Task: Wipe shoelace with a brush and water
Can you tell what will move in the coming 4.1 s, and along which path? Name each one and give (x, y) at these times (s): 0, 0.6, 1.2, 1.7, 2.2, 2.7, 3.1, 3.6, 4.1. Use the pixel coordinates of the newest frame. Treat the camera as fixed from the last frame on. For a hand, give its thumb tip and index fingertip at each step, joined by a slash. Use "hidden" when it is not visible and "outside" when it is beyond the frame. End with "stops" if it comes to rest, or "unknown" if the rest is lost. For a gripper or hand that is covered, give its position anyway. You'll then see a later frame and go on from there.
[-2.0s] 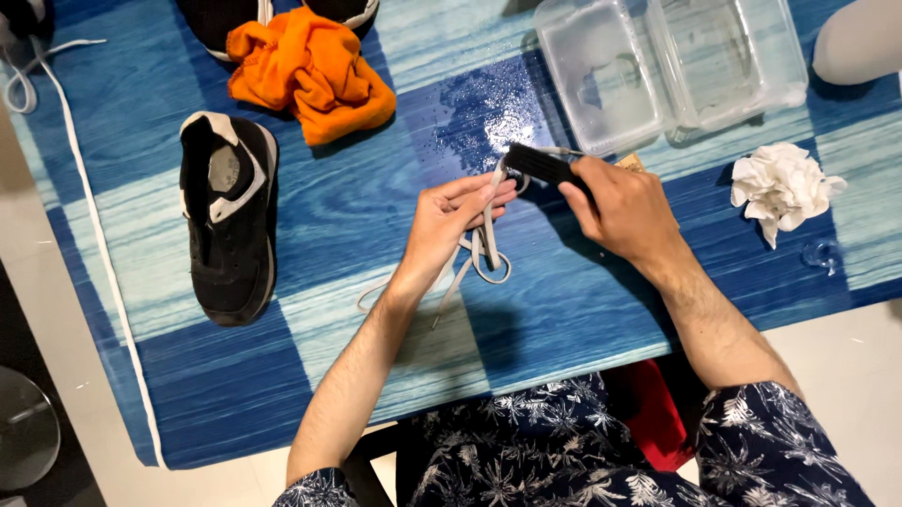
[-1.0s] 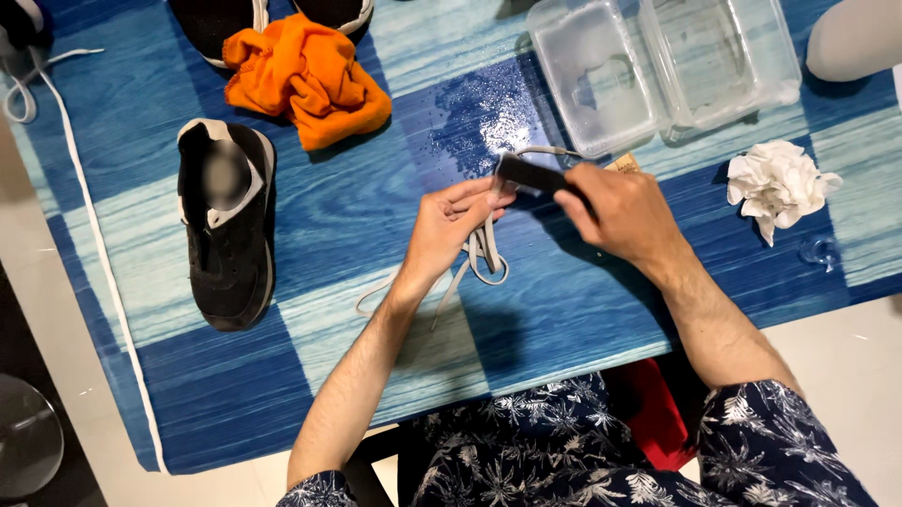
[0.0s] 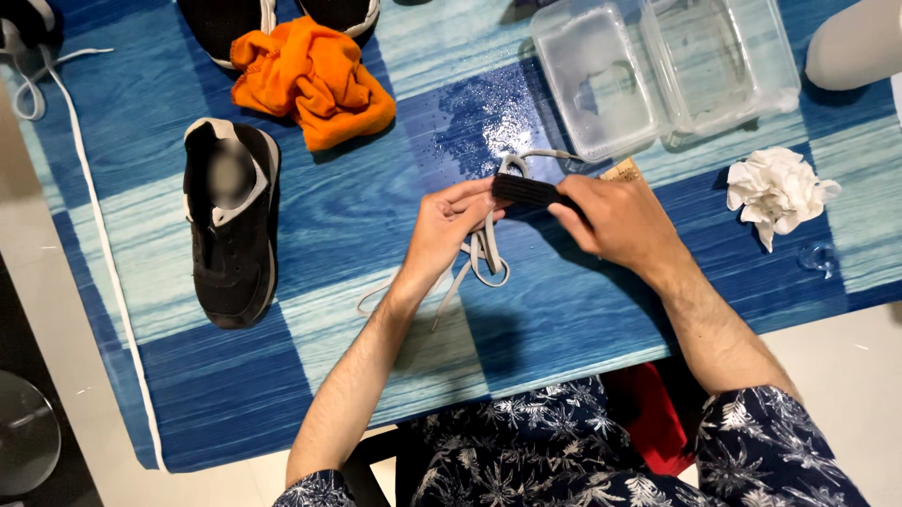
black handled brush: (540, 193) (610, 150) (760, 74) (749, 91) (751, 93) stops
light grey shoelace: (486, 234) (486, 234) (498, 228) (524, 227) stops
left hand: (495, 198)/(499, 177) (494, 194)/(501, 177) (508, 184)/(514, 174) (541, 191)/(547, 180) stops
right hand: (557, 205)/(561, 195) (634, 160)/(622, 158) (769, 94)/(777, 92) (748, 99)/(764, 90) (749, 98)/(766, 92) (748, 103)/(766, 100) (748, 100)/(768, 96) (749, 99)/(767, 96) (754, 97)/(772, 90)

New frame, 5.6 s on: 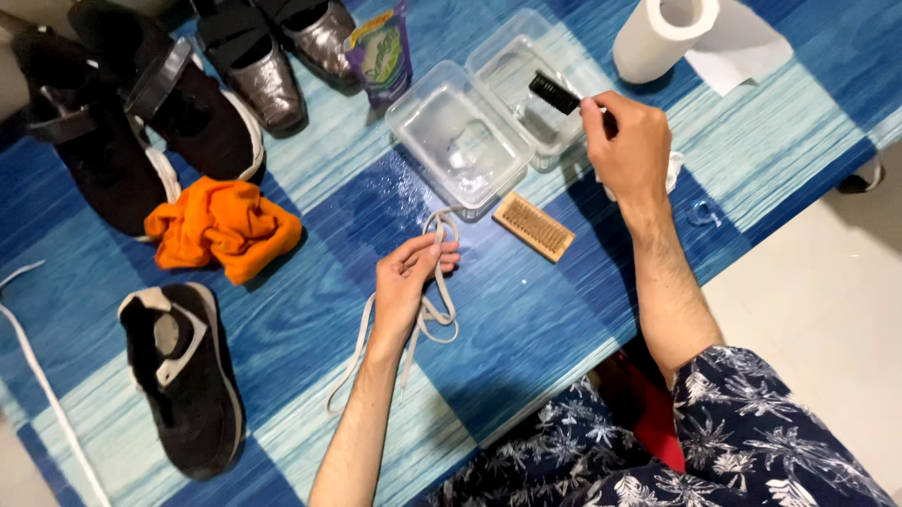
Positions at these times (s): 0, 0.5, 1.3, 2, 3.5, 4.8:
black handled brush: (571, 103) (577, 91) (518, 128) (451, 233) (455, 221) (458, 216)
light grey shoelace: (437, 282) (438, 280) (418, 293) stops
left hand: (437, 247)/(442, 237) (438, 245)/(442, 230) (409, 248)/(414, 233) (411, 252)/(406, 231) (411, 251)/(410, 232) (421, 252)/(417, 230)
right hand: (588, 101)/(582, 121) (600, 92)/(588, 103) (536, 144)/(534, 138) (466, 241)/(466, 225) (467, 230)/(472, 217) (470, 227)/(475, 212)

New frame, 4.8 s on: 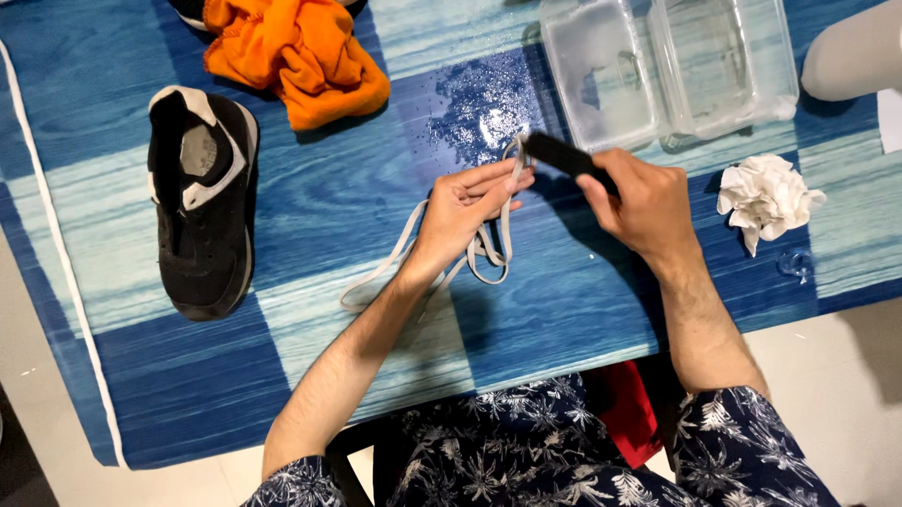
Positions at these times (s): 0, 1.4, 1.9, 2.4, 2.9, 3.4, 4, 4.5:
black handled brush: (571, 161) (582, 166) (551, 188) (544, 184) (543, 188) (545, 185) (550, 173) (551, 171)
light grey shoelace: (492, 228) (466, 240) (477, 230) stops
left hand: (518, 185)/(522, 157) (484, 194)/(493, 189) (495, 196)/(501, 174) (494, 193)/(497, 167) (491, 192)/(495, 171) (492, 193)/(496, 172) stops
right hand: (580, 180)/(590, 165) (593, 184)/(602, 175) (568, 201)/(573, 191) (559, 200)/(565, 186) (559, 202)/(565, 186) (561, 200)/(571, 186) (564, 191)/(575, 179) (564, 189)/(576, 176)

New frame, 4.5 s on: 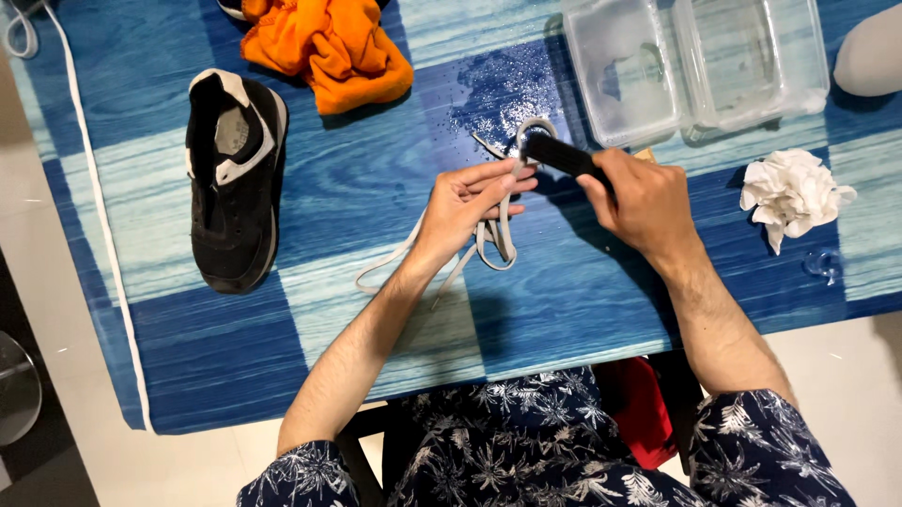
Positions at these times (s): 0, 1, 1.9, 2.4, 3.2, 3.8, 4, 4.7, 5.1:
black handled brush: (571, 159) (568, 163) (572, 159) (574, 161) (592, 168) (564, 178) (565, 177) (573, 168) (575, 154)
right hand: (583, 177)/(596, 165) (580, 179)/(591, 166) (584, 177)/(592, 164) (590, 176)/(598, 164) (604, 185)/(616, 171) (580, 192)/(587, 179) (583, 191)/(591, 179) (583, 187)/(593, 172) (587, 175)/(600, 162)

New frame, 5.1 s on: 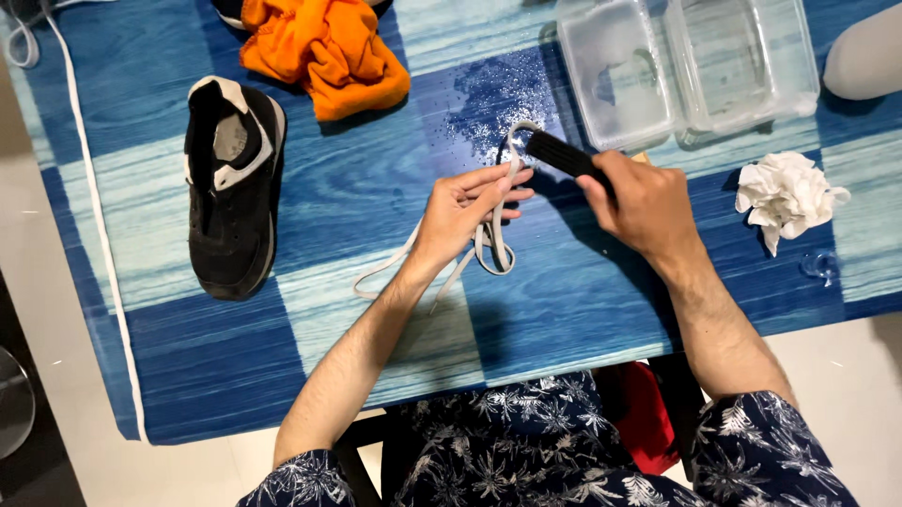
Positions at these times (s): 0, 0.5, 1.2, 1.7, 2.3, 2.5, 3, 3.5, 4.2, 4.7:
black handled brush: (571, 159) (570, 168) (555, 180) (567, 165) (599, 153) (597, 158) (560, 167) (558, 172) (568, 167) (569, 167)
right hand: (583, 180)/(595, 167) (581, 186)/(593, 172) (576, 189)/(584, 175) (581, 184)/(592, 171) (617, 167)/(612, 170) (618, 167)/(609, 179) (575, 184)/(582, 168) (573, 190)/(581, 173) (581, 184)/(592, 170) (584, 184)/(595, 170)

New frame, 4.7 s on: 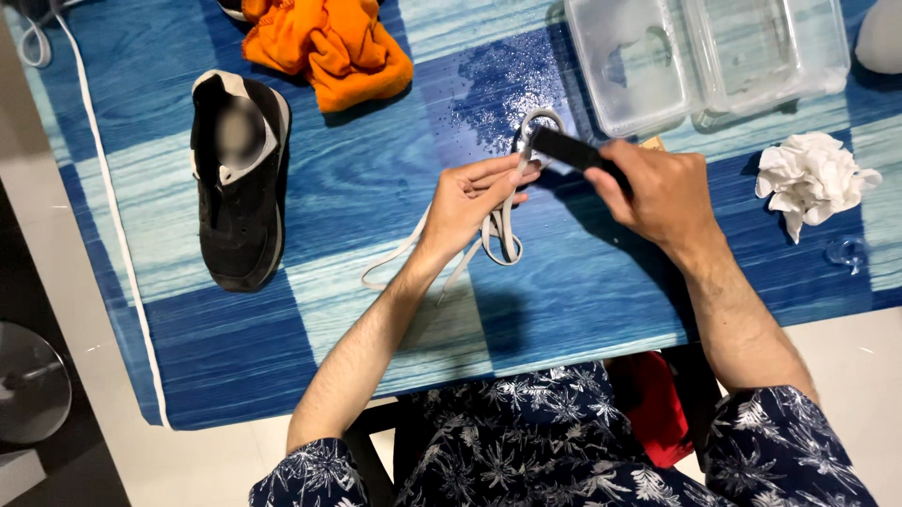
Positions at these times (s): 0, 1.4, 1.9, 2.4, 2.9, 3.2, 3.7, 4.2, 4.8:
black handled brush: (578, 154) (573, 145) (592, 158) (603, 154) (807, 61) (817, 68) (791, 62) (801, 58) (809, 54)
light grey shoelace: (500, 211) (501, 211) (495, 212) (501, 211) (534, 203) (538, 194) stops
left hand: (520, 177)/(526, 154) (522, 177)/(527, 153) (505, 166)/(512, 157) (517, 166)/(530, 154) (563, 142)/(569, 135) (559, 155)/(563, 146) (562, 151)/(569, 147) stops
right hand: (593, 171)/(606, 156) (591, 166)/(603, 152) (617, 163)/(613, 155) (633, 151)/(622, 155) (830, 75)/(817, 80) (816, 79)/(830, 71) (787, 73)/(806, 70) (799, 70)/(818, 66) (809, 63)/(823, 63)

